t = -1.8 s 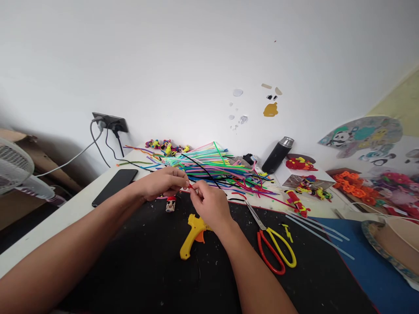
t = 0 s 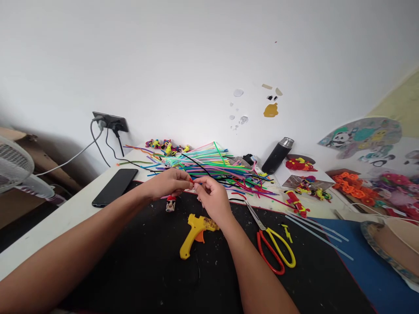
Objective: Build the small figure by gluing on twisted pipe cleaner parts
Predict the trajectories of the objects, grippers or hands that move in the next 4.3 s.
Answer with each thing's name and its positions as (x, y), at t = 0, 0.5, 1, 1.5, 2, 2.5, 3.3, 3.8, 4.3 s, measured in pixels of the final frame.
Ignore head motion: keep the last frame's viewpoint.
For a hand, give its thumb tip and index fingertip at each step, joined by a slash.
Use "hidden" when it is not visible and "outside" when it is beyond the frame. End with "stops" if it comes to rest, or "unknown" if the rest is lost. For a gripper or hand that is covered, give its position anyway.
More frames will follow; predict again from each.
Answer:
pink pipe cleaner with red twisted tip: (192, 187) (193, 180) (192, 184) (198, 188) (202, 187) (199, 184) (196, 189) (195, 189) (196, 184)
left hand: (196, 188)/(189, 190) (200, 183)/(189, 187) (197, 181)/(191, 183) (196, 183)/(200, 187) (200, 182)/(201, 186) (197, 187)/(201, 181) (190, 189)/(193, 190) (191, 186)/(192, 188) (195, 182)/(199, 176)
right hand: (196, 184)/(193, 184) (197, 181)/(196, 187) (195, 184)/(195, 191) (196, 183)/(198, 191) (201, 181)/(201, 186) (199, 181)/(198, 187) (193, 184)/(196, 191) (191, 184)/(195, 191) (198, 181)/(198, 187)

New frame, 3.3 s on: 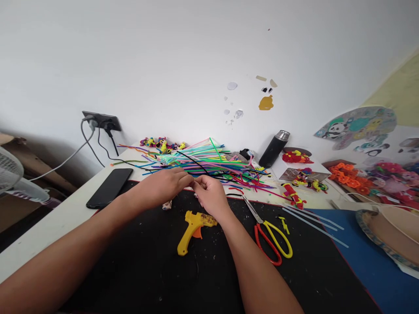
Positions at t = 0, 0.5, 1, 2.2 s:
left hand: (185, 186)/(189, 187) (186, 183)/(188, 185) (190, 179)/(194, 173) (193, 180)/(189, 184)

